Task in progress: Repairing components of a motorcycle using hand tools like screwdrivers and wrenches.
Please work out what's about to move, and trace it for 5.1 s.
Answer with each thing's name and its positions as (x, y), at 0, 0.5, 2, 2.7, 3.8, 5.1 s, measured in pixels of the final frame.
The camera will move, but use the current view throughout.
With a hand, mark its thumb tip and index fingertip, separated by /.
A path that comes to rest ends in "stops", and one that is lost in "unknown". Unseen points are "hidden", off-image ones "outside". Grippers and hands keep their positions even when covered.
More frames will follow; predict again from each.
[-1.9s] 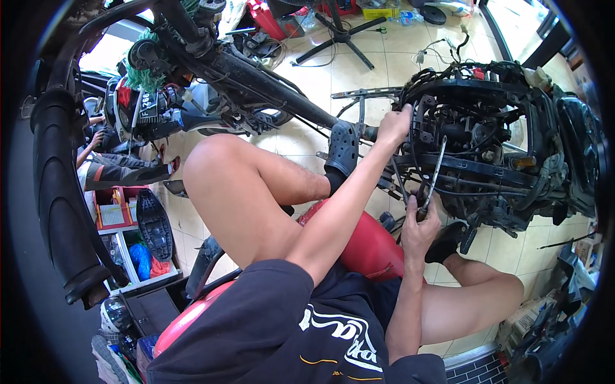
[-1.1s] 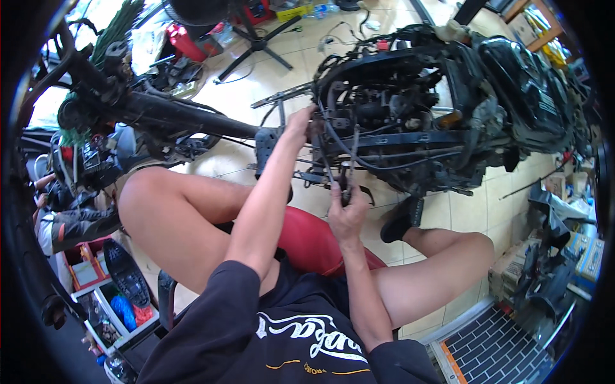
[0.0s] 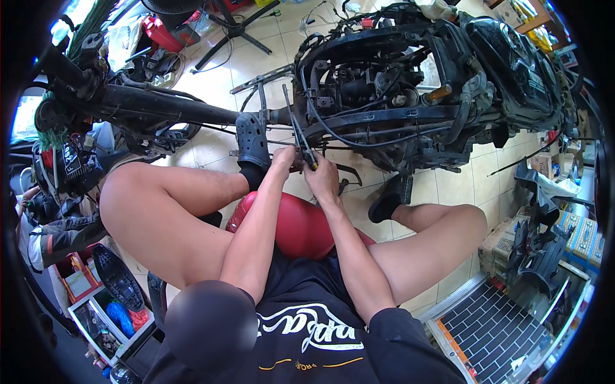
long screwdriver with yellow-black handle: (302, 136) (322, 167) (435, 206) (446, 207) (457, 239) (464, 186)
black two-armed holder wrench: (297, 139) (303, 137) hidden (420, 236) (385, 244) (471, 245)
left hand: (297, 149)/(304, 151) (295, 150)/(296, 148) (271, 171)/(261, 172) (291, 205)/(285, 210) (371, 247)/(368, 245) (367, 203)/(365, 202)
right hand: (308, 162)/(311, 155) (327, 180)/(332, 175) (444, 212)/(442, 208) (459, 213)/(457, 211) (469, 250)/(468, 247) (472, 191)/(472, 188)

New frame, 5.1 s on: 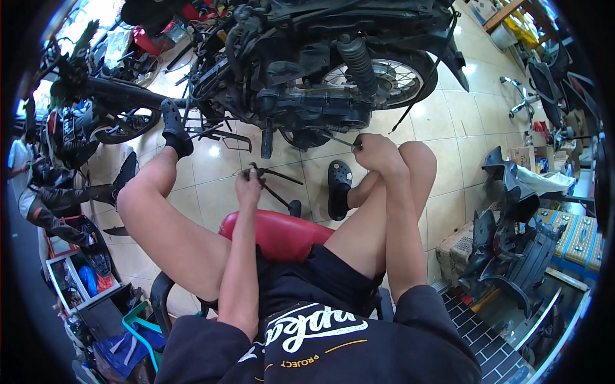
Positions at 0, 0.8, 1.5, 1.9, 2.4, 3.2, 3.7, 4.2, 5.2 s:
long screwdriver with yellow-black handle: (345, 143) (341, 158) (338, 206) (333, 194) (333, 176) (366, 129) (400, 72) (398, 72) (397, 66)
black two-armed holder wrench: (272, 178) (154, 133) (171, 82) (171, 74) hidden hidden hidden hidden hidden
left hand: (252, 168)/(255, 170) (150, 123)/(160, 127) (187, 89)/(190, 94) (192, 94)/(192, 92) (170, 70)/(168, 64) (269, 38)/(262, 23) (309, 22)/outside (292, 26)/(293, 2) outside
right hand: (355, 149)/(362, 148) (352, 161)/(357, 158) (346, 208)/(351, 210) (341, 196)/(347, 196) (346, 177)/(349, 175) (387, 145)/(385, 138) (405, 102)/(408, 88) (405, 100)/(407, 88) (396, 87)/(385, 87)

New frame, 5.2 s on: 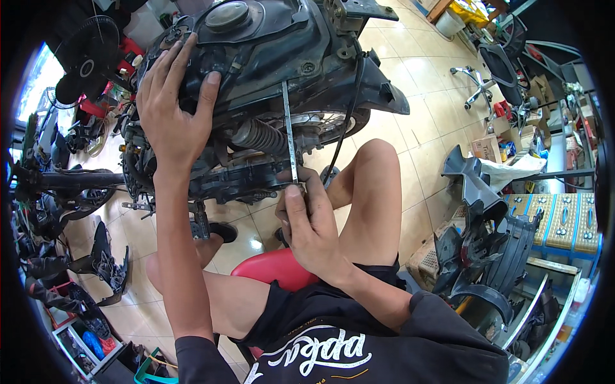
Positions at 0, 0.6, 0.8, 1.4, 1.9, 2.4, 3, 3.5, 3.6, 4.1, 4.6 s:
long screwdriver with yellow-black handle: (292, 154) (291, 155) (303, 161) (325, 163) (232, 153) (242, 176) (263, 170) (261, 172) (256, 202) (232, 222) (237, 222)
left hand: (219, 74)/(197, 38) (245, 97)/(196, 35) (208, 100)/(162, 65) (148, 139)/(130, 127) (169, 153)/(161, 139) (136, 162)/(131, 154) (122, 176)/(124, 172) (134, 164)/(133, 165) (135, 162)/(133, 164) (131, 173)/(131, 172) (127, 176)/(126, 176)
right hand: (290, 187)/(283, 182) (285, 187)/(277, 179) (302, 187)/(291, 183) (325, 205)/(321, 197) (250, 190)/(251, 171) (253, 207)/(253, 193) (271, 206)/(271, 189) (270, 208)/(270, 197) (267, 218)/(267, 213) (241, 229)/(249, 222) (246, 232)/(253, 224)

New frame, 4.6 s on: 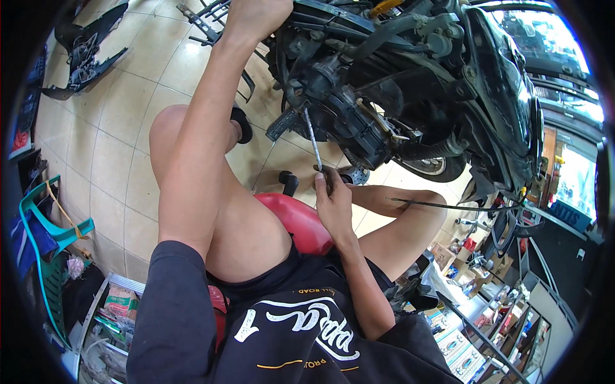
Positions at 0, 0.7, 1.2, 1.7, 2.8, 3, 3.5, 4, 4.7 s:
long screwdriver with yellow-black handle: (317, 154) (334, 158) (356, 155) (346, 150) (365, 154) (367, 159) (357, 163) (355, 175) (350, 178)
left hand: outside outside (266, 16)/(249, 6) (260, 84)/(260, 95) (252, 81)/(243, 92) (260, 86)/(252, 98) (273, 84)/(265, 105) (280, 81)/(263, 101) unknown
right hand: (323, 173)/(325, 169) (340, 178)/(339, 174) (351, 175)/(352, 170) (343, 166)/(340, 164) (360, 166)/(351, 162) (360, 168)/(350, 166) (353, 173)/(345, 170) (351, 188)/(345, 185) (345, 188)/(338, 186)

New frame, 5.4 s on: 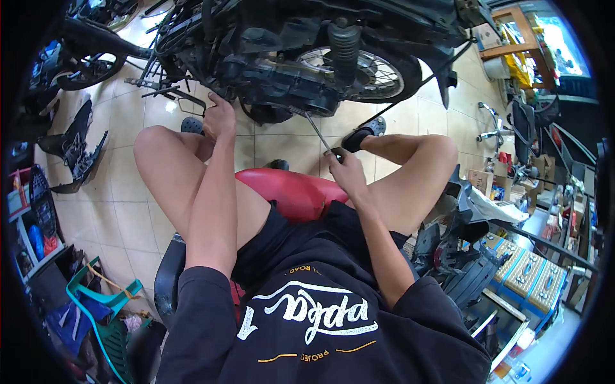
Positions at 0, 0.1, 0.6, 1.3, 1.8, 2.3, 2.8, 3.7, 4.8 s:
long screwdriver with yellow-black handle: (324, 142) (318, 150) (303, 140) (284, 128) (264, 135) (260, 146) (262, 156) (261, 146) (246, 124)
black motorcycle side stand: (190, 98) (190, 98) (190, 98) (190, 98) (190, 98) (190, 98) (182, 103) (162, 111) (158, 110)
left hand: (214, 92)/(218, 113) (215, 91)/(219, 112) (215, 92)/(218, 113) (224, 108)/(234, 120) (209, 112)/(211, 121) (204, 112)/(209, 115) (198, 120)/(199, 124) (172, 123)/(168, 130) (225, 102)/(237, 106)
right hand: (330, 155)/(332, 156) (326, 158)/(330, 159) (311, 150)/(308, 153) (293, 136)/(294, 139) (268, 137)/(263, 140) (265, 153)/(260, 152) (267, 163)/(263, 163) (262, 157)/(261, 157) (234, 133)/(237, 132)

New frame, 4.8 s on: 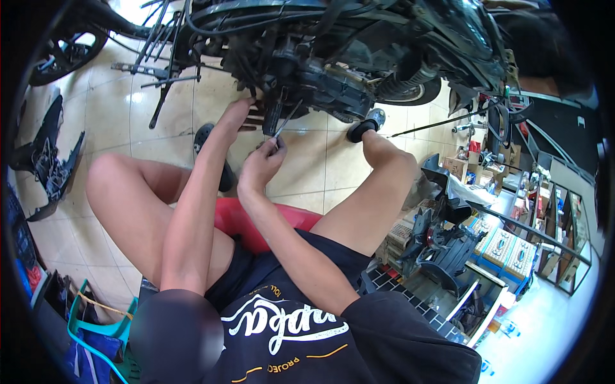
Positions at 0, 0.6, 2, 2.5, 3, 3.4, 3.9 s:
long screwdriver with yellow-black handle: (283, 127) (260, 122) (241, 116) (242, 114) (245, 108) (242, 115) (260, 107)
left hand: (249, 98)/(259, 103) (264, 125)/(264, 124) (227, 118)/(222, 125) (218, 115)/(219, 124) (217, 112)/(219, 119) (233, 115)/(230, 121) (239, 113)/(239, 115)
right hand: (270, 138)/(269, 135) (246, 135)/(246, 132) (243, 112)/(238, 111) (252, 105)/(246, 107) (261, 99)/(254, 100) (271, 103)/(264, 104) (274, 96)/(269, 99)

